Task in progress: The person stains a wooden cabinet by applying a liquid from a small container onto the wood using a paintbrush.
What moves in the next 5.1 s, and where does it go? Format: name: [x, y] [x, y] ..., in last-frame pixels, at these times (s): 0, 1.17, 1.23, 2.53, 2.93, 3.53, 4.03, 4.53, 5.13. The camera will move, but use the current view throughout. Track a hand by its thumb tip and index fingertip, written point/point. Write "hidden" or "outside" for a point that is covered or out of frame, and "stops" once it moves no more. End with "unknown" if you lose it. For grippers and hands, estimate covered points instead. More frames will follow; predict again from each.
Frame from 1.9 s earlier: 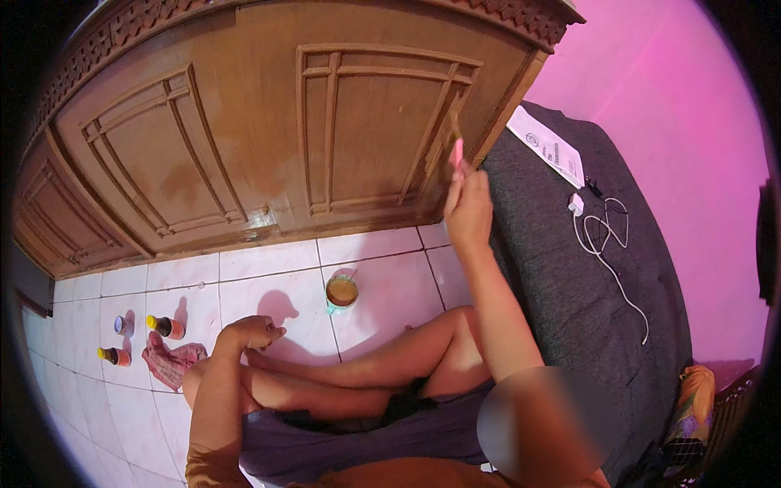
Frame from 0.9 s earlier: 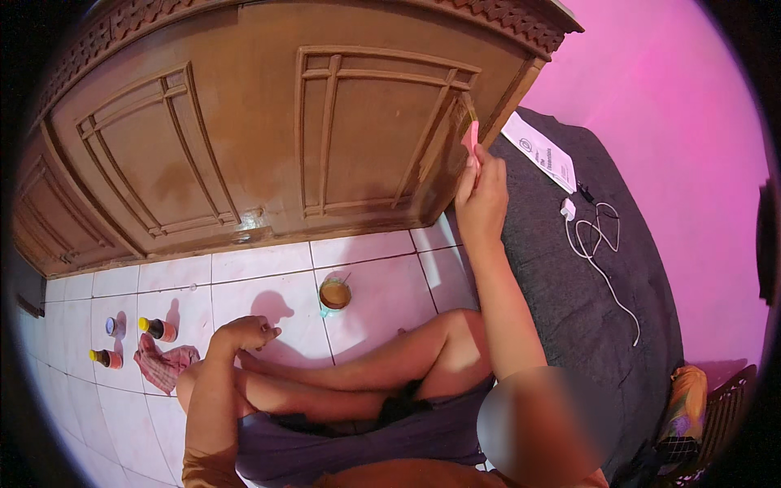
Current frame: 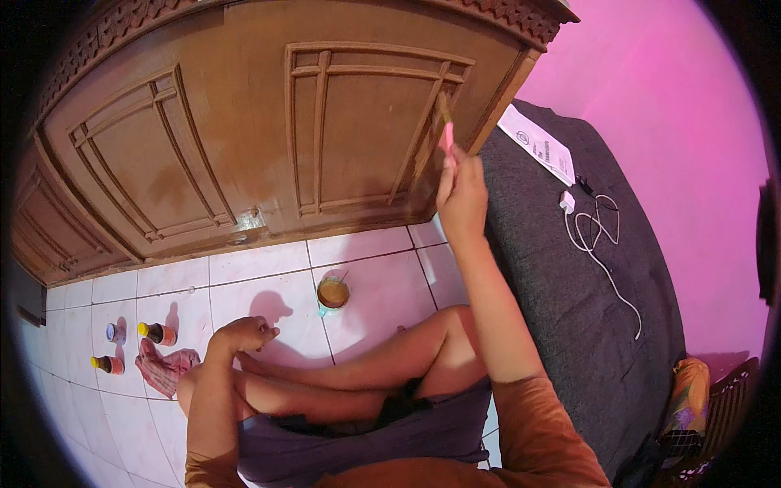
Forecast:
paintbrush with pink handle: [448, 127] [445, 143] [437, 152] [429, 185] [421, 193] [428, 181] [429, 181] [433, 174] [449, 138]
right hand: [450, 162]/[453, 151] [453, 170]/[454, 156] [442, 185]/[445, 171] [433, 214]/[435, 204] [428, 216]/[429, 206] [434, 209]/[435, 202] [435, 207]/[437, 202] [440, 202]/[441, 197] [459, 162]/[461, 160]

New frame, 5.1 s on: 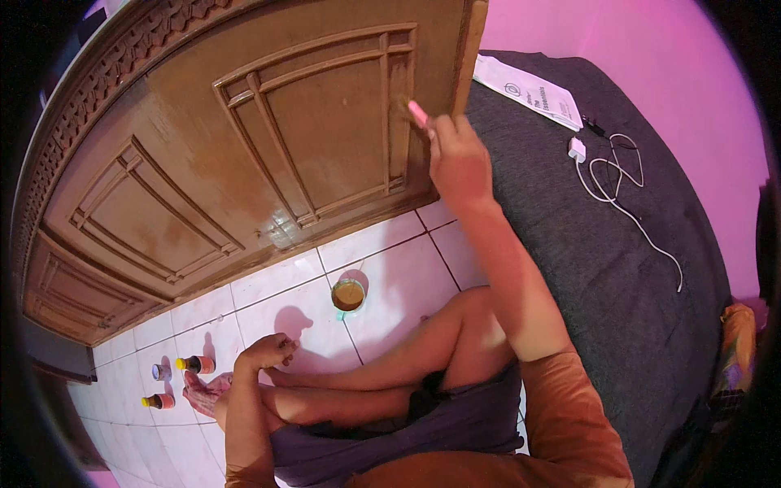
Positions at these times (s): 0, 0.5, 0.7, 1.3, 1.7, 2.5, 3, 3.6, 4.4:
paintbrush with pink handle: [416, 112] [402, 166] [407, 182] [408, 162] [415, 201] [417, 193] [414, 198] [412, 195] [407, 205]
right hand: [435, 136]/[436, 132] [425, 202]/[416, 169] [423, 204]/[425, 199] [421, 183]/[422, 174] [427, 222]/[428, 210] [428, 207]/[430, 203] [424, 207]/[427, 202] [424, 211]/[426, 207] [421, 214]/[423, 211]

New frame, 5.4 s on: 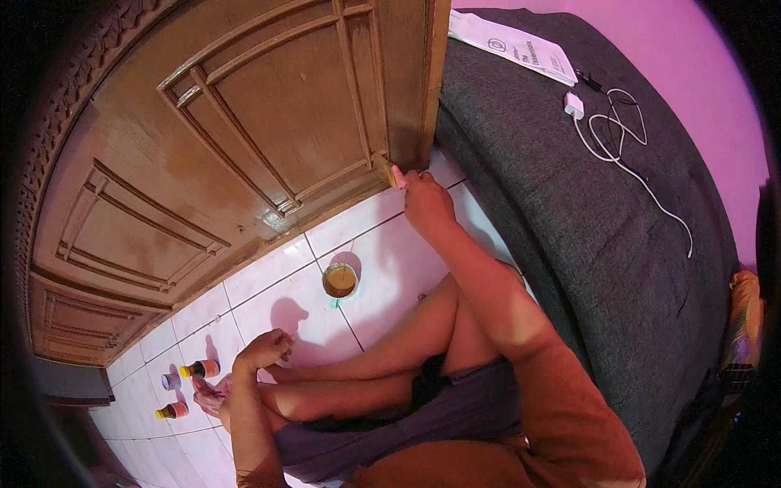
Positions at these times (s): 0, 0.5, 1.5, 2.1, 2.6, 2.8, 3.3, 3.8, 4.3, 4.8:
paintbrush with pink handle: [395, 176] [403, 156] [402, 162] [401, 160] [406, 159] [395, 168] [388, 156] [388, 152] [388, 164] [389, 159]
right hand: [410, 186]/[412, 179] [417, 183]/[418, 172] [416, 186]/[418, 175] [413, 184]/[415, 172] [418, 182]/[418, 172] [412, 183]/[413, 175] [404, 176]/[405, 166] [401, 170]/[404, 162] [403, 176]/[405, 170] [409, 175]/[408, 165]

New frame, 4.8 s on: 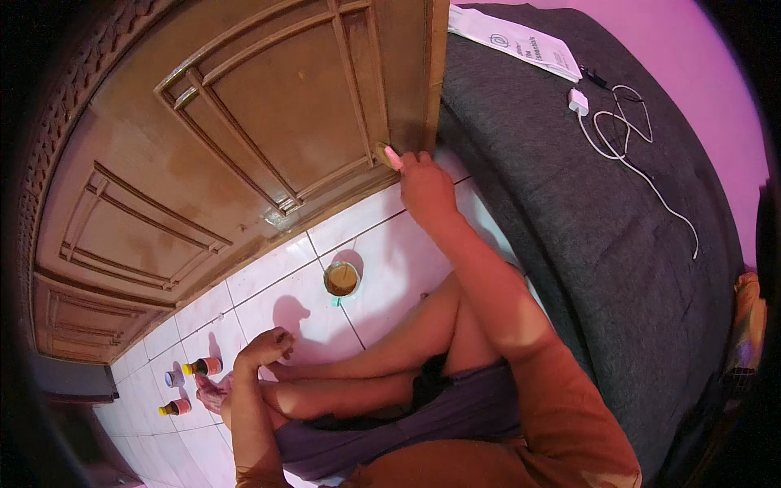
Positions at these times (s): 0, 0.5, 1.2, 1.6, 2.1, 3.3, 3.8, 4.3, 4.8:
paintbrush with pink handle: [392, 157] [395, 160] [391, 147] [388, 26] [397, 122] [378, 70] [401, 109] [398, 95] [400, 36]
right hand: [412, 173]/[411, 163] [413, 175]/[414, 163] [414, 167]/[412, 154] [418, 56]/[418, 46] [411, 144]/[412, 126] [401, 101]/[401, 85] [419, 132]/[421, 124] [412, 130]/[416, 115] [412, 72]/[421, 58]

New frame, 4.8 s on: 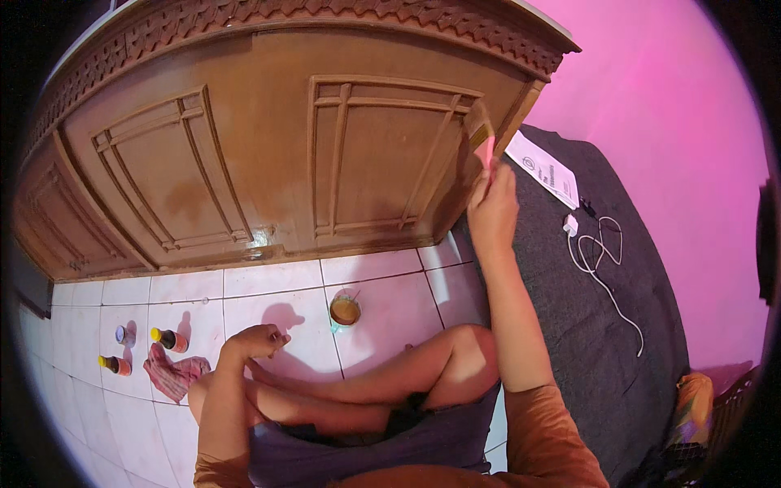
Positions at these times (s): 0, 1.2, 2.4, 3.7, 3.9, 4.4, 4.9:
paintbrush with pink handle: [484, 146] [421, 242] [430, 230] [365, 293] [360, 298] [347, 298] [349, 298]
right hand: [483, 175]/[490, 167] [425, 263]/[430, 247] [434, 241]/[440, 239] [381, 284]/[383, 284] [371, 286]/[376, 284] [346, 293]/[357, 292] [350, 293]/[359, 291]

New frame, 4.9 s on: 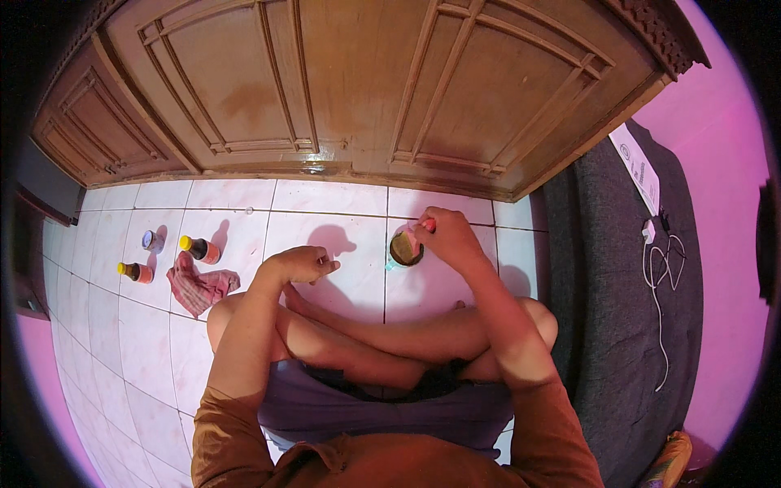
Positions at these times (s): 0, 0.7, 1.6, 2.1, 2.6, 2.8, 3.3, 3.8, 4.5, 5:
paintbrush with pink handle: [415, 237] [450, 234] [576, 154] [577, 128] [579, 126] [571, 125] [582, 122] [581, 123] [577, 115] [582, 126]
left hand: [340, 265]/[322, 271] [329, 271]/[306, 280] [300, 280]/[285, 282] stops
right hand: [419, 231]/[428, 231] [479, 225]/[477, 231] [592, 202]/[580, 184] [569, 162]/[569, 154] [564, 153]/[565, 148] [564, 157]/[565, 152] [567, 151]/[574, 147] [564, 154]/[578, 147] [566, 150]/[574, 144] [573, 155]/[580, 149]

